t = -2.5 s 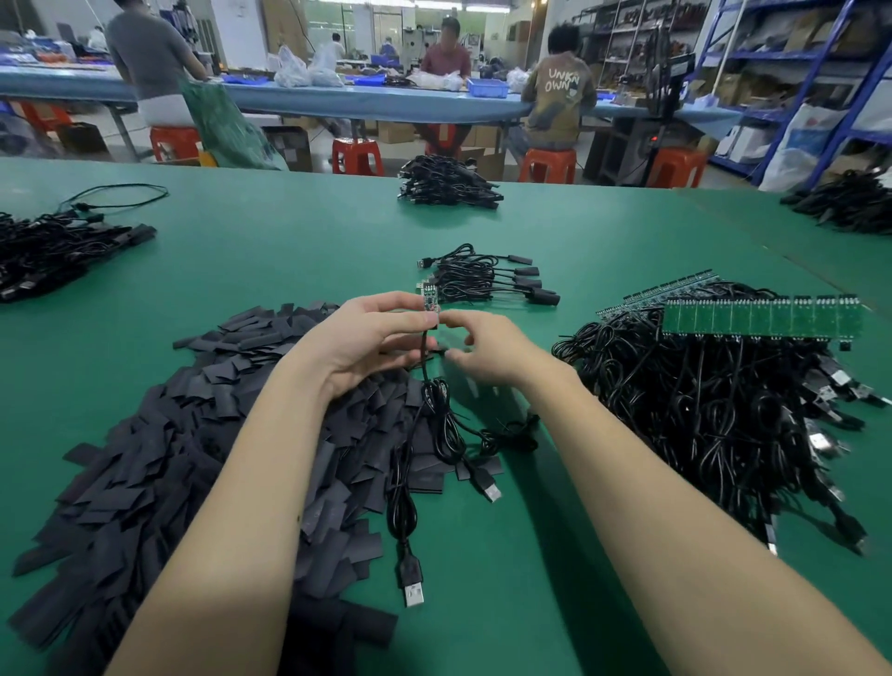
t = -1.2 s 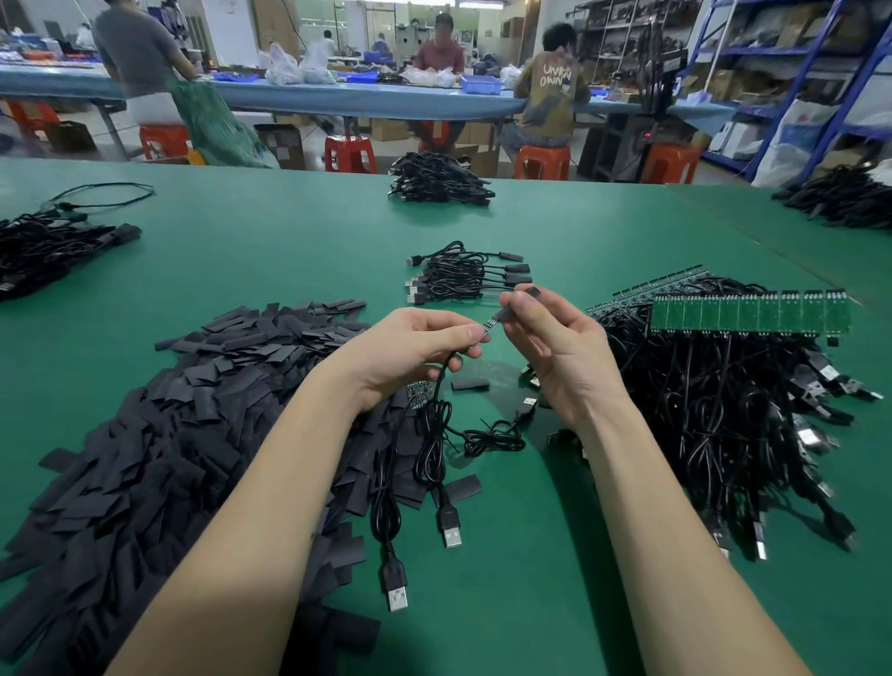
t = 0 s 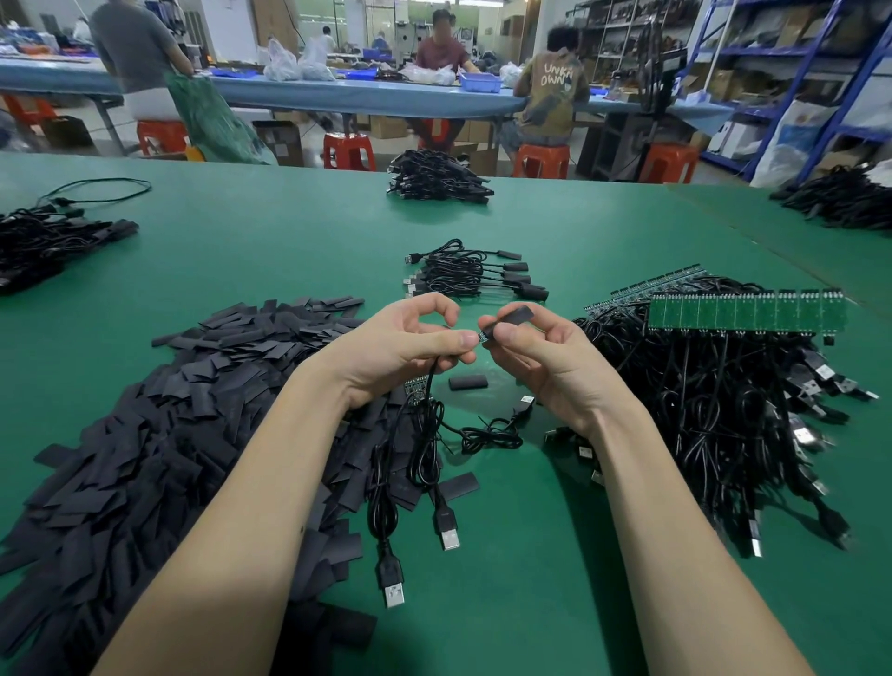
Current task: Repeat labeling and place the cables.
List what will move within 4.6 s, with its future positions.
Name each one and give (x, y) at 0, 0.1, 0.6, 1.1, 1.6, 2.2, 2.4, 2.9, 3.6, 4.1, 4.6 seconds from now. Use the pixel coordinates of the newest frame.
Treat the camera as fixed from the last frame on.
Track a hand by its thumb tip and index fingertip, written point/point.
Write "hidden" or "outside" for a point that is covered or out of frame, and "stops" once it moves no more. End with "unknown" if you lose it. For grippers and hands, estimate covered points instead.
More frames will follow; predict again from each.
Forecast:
black USB cable with small circuit board: (426, 435) (427, 435) (447, 427) (445, 422) (444, 422) (447, 424) (444, 422) (440, 428) (445, 421) (446, 419) (444, 401)
left hand: (473, 341)/(453, 325) (472, 343)/(453, 325) (497, 321)/(478, 325) (488, 341)/(490, 333) (489, 344)/(492, 334) (485, 341)/(486, 331) (486, 341)/(494, 329) (485, 347)/(486, 337) (482, 340)/(480, 328) (484, 338)/(481, 326) (484, 378)/(474, 360)
right hand: (495, 333)/(502, 318) (494, 333)/(505, 317) (507, 321)/(508, 314) (520, 316)/(514, 310) (505, 324)/(500, 322) (504, 324)/(495, 321) (511, 325)/(498, 321) (496, 334)/(487, 331) (500, 307)/(501, 287) (500, 305)/(501, 290) (514, 301)/(520, 295)

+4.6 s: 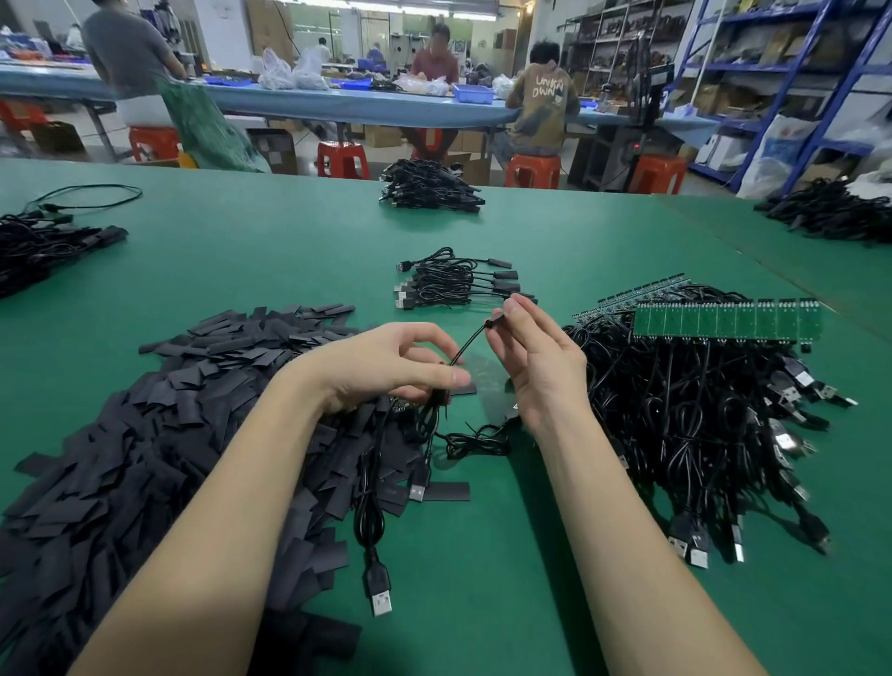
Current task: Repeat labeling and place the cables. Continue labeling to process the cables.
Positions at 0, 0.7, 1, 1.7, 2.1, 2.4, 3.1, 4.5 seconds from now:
black USB cable with small circuit board: (431, 407) (441, 322) (476, 253) (475, 281) hidden hidden hidden hidden
black USB cable with small circuit board: (477, 443) (477, 443) (477, 443) (477, 443) (477, 443) (452, 437) (492, 425) (444, 400)
black USB cable with small circuit board: (368, 514) (368, 514) (368, 514) (368, 514) (368, 514) (369, 511) (401, 463) (389, 507)
black heat-shrink sleeve: (498, 315) (532, 278) (527, 265) hidden hidden hidden hidden hidden
left hand: (470, 385)/(460, 366) (458, 312)/(459, 290) (473, 256)/(479, 243) (487, 290)/(485, 278) (454, 316)/(456, 323) (444, 313)/(445, 324) (448, 340)/(444, 332) (441, 334)/(447, 320)
right hand: (501, 309)/(506, 303) (504, 312)/(505, 326) (469, 330)/(456, 369) (459, 338)/(446, 370) (442, 376)/(448, 394) (397, 414)/(414, 396) (446, 338)/(442, 337) (448, 392)/(447, 383)

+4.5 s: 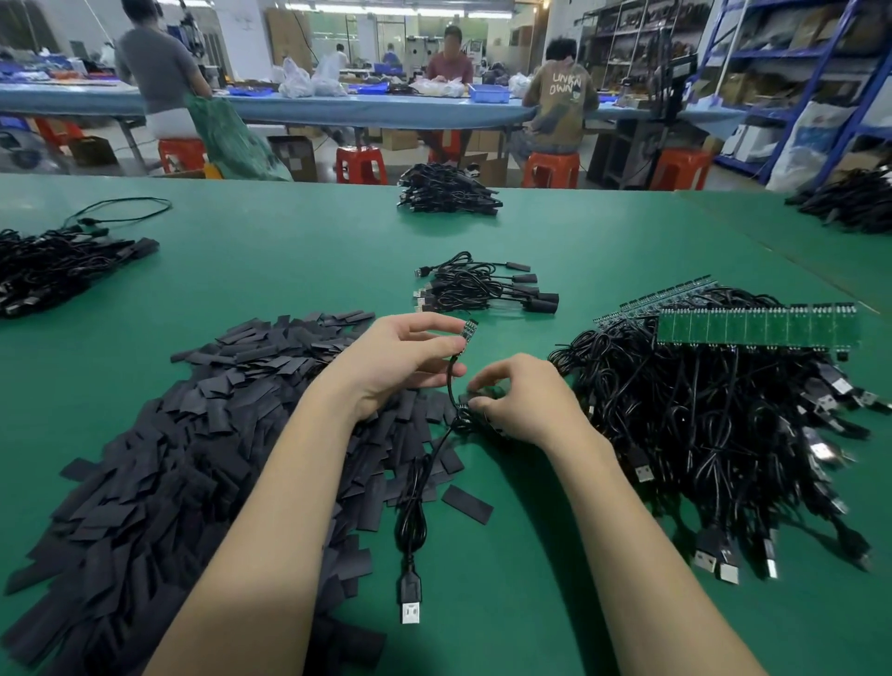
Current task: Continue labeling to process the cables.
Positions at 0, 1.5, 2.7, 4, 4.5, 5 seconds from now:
black USB cable with small circuit board: (467, 415) (468, 441) (450, 451) (462, 417) stops
black heat-shrink sleeve: hidden (529, 314) (517, 354) (522, 335) stops
left hand: (462, 342)/(467, 329) (478, 359)/(481, 347) (466, 385)/(466, 355) (502, 347)/(505, 337) (500, 353)/(502, 345) (500, 356)/(502, 346)
right hand: (469, 399)/(467, 391) (521, 321)/(533, 299) (504, 368)/(516, 334) (520, 328)/(529, 321) (513, 330)/(529, 320) (514, 334)/(517, 325)

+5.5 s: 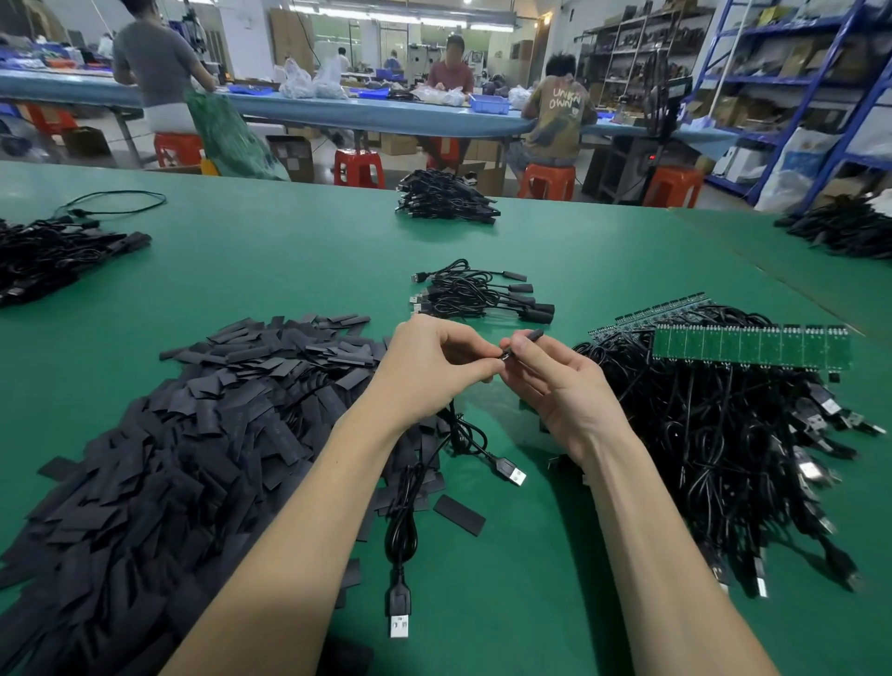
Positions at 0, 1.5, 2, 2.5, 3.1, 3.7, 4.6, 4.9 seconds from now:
black USB cable with small circuit board: (464, 432) (474, 432) (472, 431) (474, 429) (482, 425) (487, 345) (484, 285) hidden
black USB cable with small circuit board: (401, 530) (401, 530) (401, 530) (401, 530) (401, 530) (401, 530) (429, 495) (427, 495)
black heat-shrink sleeve: (525, 342) (514, 344) (510, 345) (513, 341) (524, 335) (574, 298) hidden hidden
left hand: (500, 367)/(501, 360) (506, 364)/(497, 353) (506, 360)/(495, 353) (510, 358)/(499, 349) (514, 390)/(498, 370) (497, 332)/(481, 313) (477, 289)/(482, 269) (475, 341)/(475, 336)
right hand: (512, 341)/(508, 342) (518, 331)/(510, 316) (515, 332)/(512, 314) (520, 328)/(517, 310) (529, 320)/(534, 306) (561, 318)/(499, 345) (478, 370)/(474, 385) (477, 389)/(469, 386)

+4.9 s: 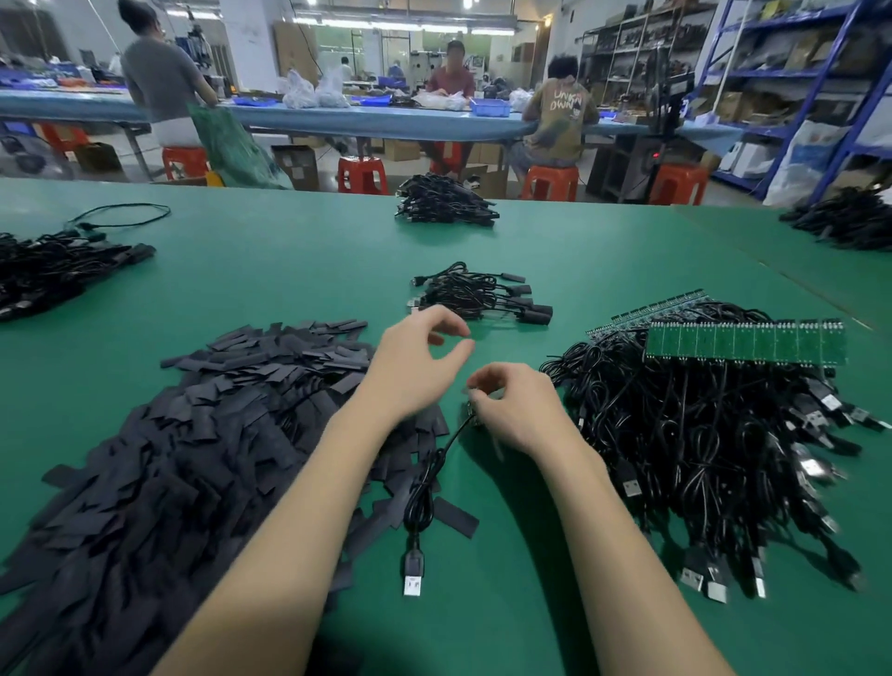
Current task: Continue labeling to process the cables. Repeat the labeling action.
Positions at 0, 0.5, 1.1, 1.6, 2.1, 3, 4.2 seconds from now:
black USB cable with small circuit board: (421, 499) (415, 495) (401, 471) (394, 473) (394, 481) (378, 485) (392, 462)
black heat-shrink sleeve: hidden hidden hidden (486, 369) (494, 344) (494, 357) (493, 352)
left hand: (469, 344)/(469, 339) (457, 340)/(461, 350) (434, 362)/(430, 342) (445, 367)/(450, 351) (454, 372)/(457, 358) (449, 386)/(455, 366) (460, 370)/(452, 361)
right hand: (473, 392)/(466, 390) (460, 366)/(479, 352) (414, 432)/(427, 407) (479, 360)/(495, 356) (481, 355)/(478, 335) (486, 370)/(477, 351) (482, 360)/(478, 347)

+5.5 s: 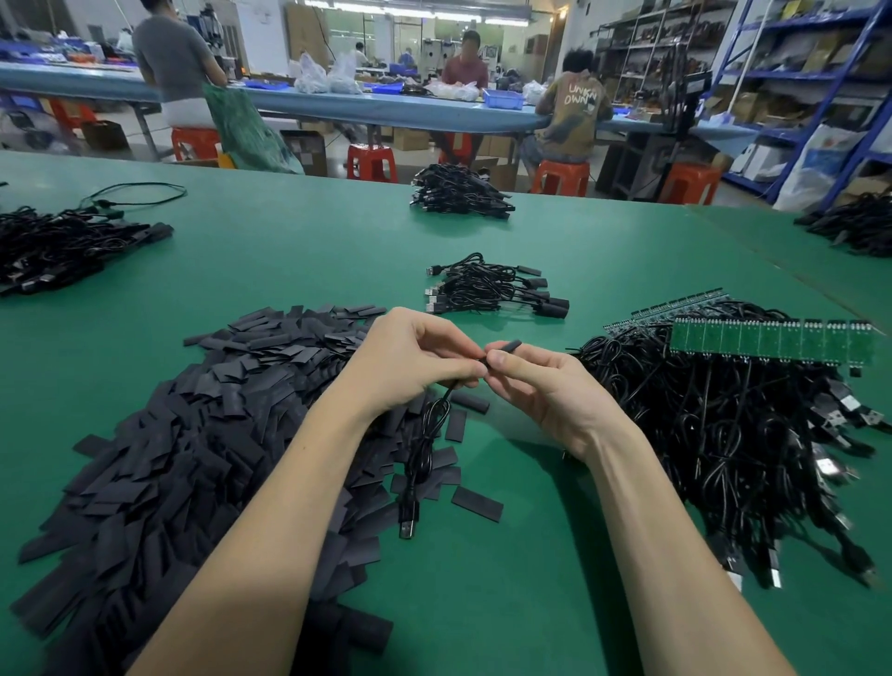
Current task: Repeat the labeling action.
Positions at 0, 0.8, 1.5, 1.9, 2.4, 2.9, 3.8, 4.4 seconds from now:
black USB cable with small circuit board: (422, 449) (448, 440) (453, 440) (455, 439) (455, 434) (466, 439) stops
left hand: (485, 373)/(485, 357) (492, 359)/(493, 344) (500, 359)/(500, 341) (502, 360)/(500, 340) (502, 361)/(496, 342) stops
right hand: (492, 359)/(485, 353) (501, 332)/(503, 313) (505, 335)/(502, 319) (510, 333)/(506, 320) (512, 332)/(509, 307) stops

